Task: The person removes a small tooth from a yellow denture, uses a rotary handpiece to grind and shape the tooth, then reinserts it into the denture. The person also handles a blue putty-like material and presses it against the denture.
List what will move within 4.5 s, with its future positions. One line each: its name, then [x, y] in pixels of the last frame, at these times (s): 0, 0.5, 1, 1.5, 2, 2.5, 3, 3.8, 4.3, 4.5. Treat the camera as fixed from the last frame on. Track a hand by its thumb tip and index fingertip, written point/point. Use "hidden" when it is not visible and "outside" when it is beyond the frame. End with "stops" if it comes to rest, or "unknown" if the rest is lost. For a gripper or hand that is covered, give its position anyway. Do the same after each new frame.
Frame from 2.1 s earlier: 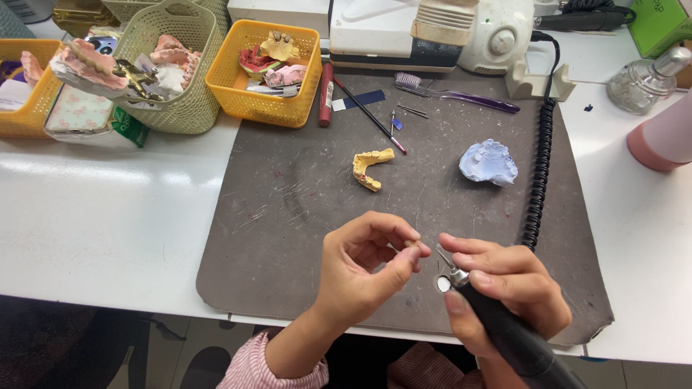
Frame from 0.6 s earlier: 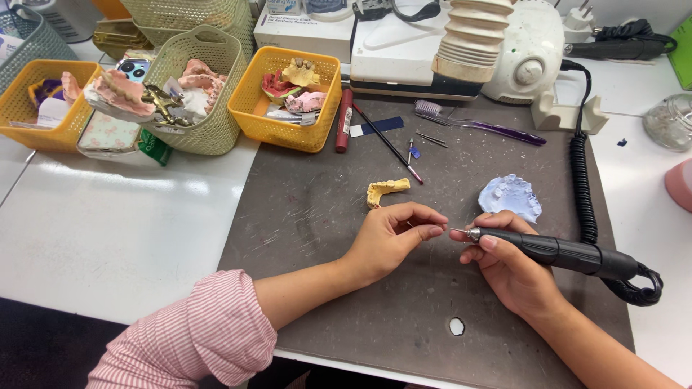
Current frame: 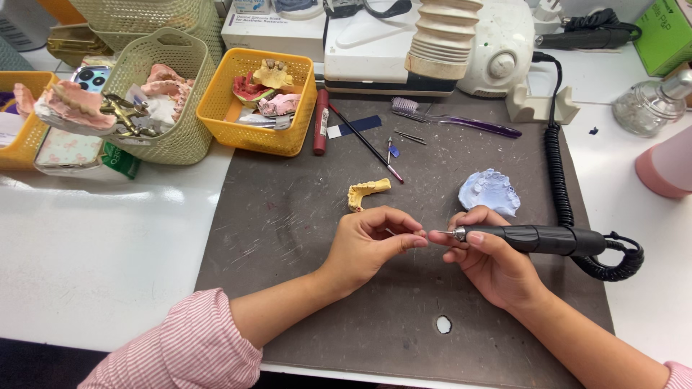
black rotary handpiece: [528, 239] [516, 232] [514, 229] [513, 233] stops
right hand: [474, 234]/[467, 224] [458, 232]/[452, 226] [456, 231]/[450, 225] [453, 238]/[447, 231] [454, 239]/[449, 231] stops

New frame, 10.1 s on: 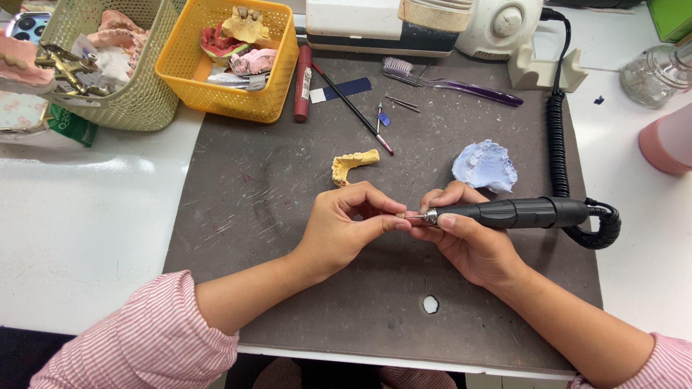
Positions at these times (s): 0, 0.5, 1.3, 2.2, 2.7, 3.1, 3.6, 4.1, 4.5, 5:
black rotary handpiece: [507, 213] [510, 213] [512, 212] [653, 126] [608, 63] [582, 60] stops
left hand: [398, 223]/[399, 213] [399, 222]/[399, 214] [401, 224]/[402, 213] [403, 210]/[410, 200] [404, 202]/[407, 195] [414, 222]/[419, 215] [382, 146]/[391, 134] [362, 128]/[362, 86] [365, 153]/[378, 97] [368, 189]/[362, 138]
right hand: [444, 215]/[440, 206] [443, 216]/[440, 206] [444, 216]/[440, 207] [575, 95]/[573, 115] [538, 26]/[561, 45] [550, 17]/[579, 44] [499, 0]/outside [420, 117]/[419, 92] [388, 165]/[377, 146] [415, 132]/[409, 121]

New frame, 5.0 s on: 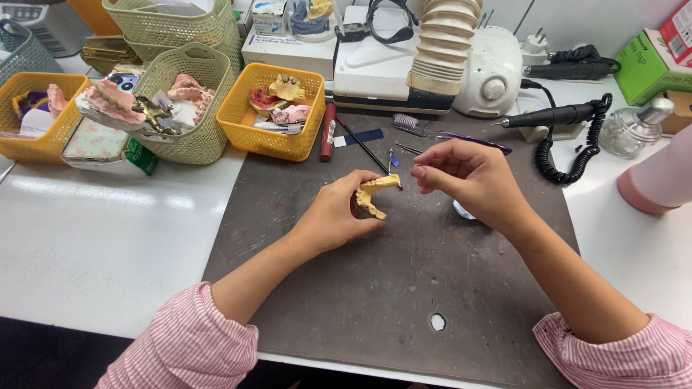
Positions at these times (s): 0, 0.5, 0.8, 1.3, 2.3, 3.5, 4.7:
yellow denture model: [370, 191] [371, 185] [367, 189] [369, 192] [374, 202] [376, 171] [376, 191]
pale blue dental cast: [464, 210] [464, 210] [464, 210] [464, 210] [464, 210] [479, 201] [402, 183]
left hand: [381, 225]/[377, 181] [389, 220]/[379, 171] [391, 217]/[375, 178] [387, 211]/[371, 189] [388, 221]/[370, 202] [370, 192]/[365, 150] [393, 224]/[368, 167]
right hand: [422, 174]/[417, 166] [387, 219]/[383, 202] [390, 217]/[378, 196] [387, 230]/[376, 189] [385, 230]/[376, 198] [485, 218]/[493, 185] [415, 200]/[402, 151]

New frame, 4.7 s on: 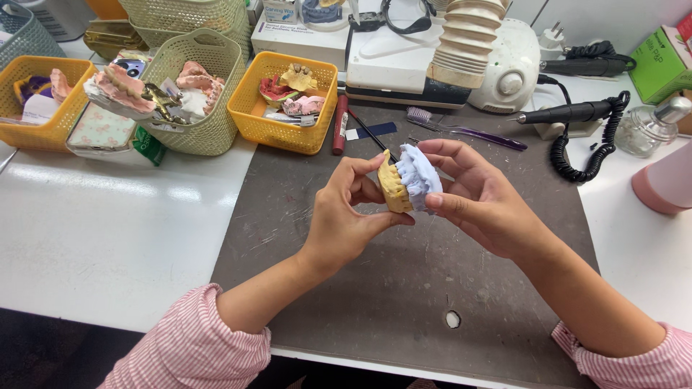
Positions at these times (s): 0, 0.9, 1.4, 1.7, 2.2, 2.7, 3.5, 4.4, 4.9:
yellow denture model: [393, 186] [400, 193] [401, 189] [400, 184] [385, 183] [412, 210] [532, 151] [490, 151] [536, 194]
pale blue dental cast: [419, 178] [427, 183] [430, 182] [425, 177] [409, 177] [428, 189] [561, 104] [508, 97] [556, 128]
left hand: [407, 220]/[383, 162] [412, 229]/[393, 166] [413, 225]/[395, 162] [412, 218]/[394, 155] [392, 192]/[395, 166] [405, 203]/[407, 190] [477, 168]/[519, 61] [444, 128]/[488, 52] [469, 149]/[527, 70]
right hand: [432, 197]/[418, 145] [441, 216]/[434, 163] [444, 213]/[433, 157] [438, 208]/[429, 151] [407, 222]/[416, 149] [399, 220]/[413, 149] [485, 161]/[569, 66] [472, 148]/[520, 87] [510, 164]/[579, 101]

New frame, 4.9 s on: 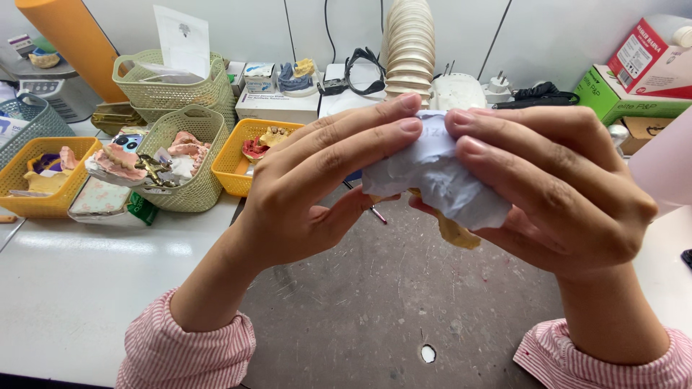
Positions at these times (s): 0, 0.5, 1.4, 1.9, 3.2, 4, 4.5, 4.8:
yellow denture model: [446, 223] [438, 212] [375, 187] [396, 174] [393, 183] [413, 188] [406, 173] [404, 174]
pale blue dental cast: [435, 171] [452, 163] [414, 165] [496, 151] [518, 158] [449, 167] [457, 144] [434, 147]
left hand: [394, 190]/[409, 130] [396, 199]/[405, 126] [375, 153]/[372, 127] [385, 155]/[378, 137] [380, 165]/[376, 146] [396, 187]/[378, 149] [390, 180]/[371, 151] [389, 173]/[368, 147]
right hand: [430, 199]/[459, 147] [431, 200]/[489, 147] [403, 236]/[434, 120] [555, 225]/[497, 70] [608, 239]/[516, 81] [472, 232]/[461, 118] [482, 218]/[476, 104] [462, 216]/[457, 111]

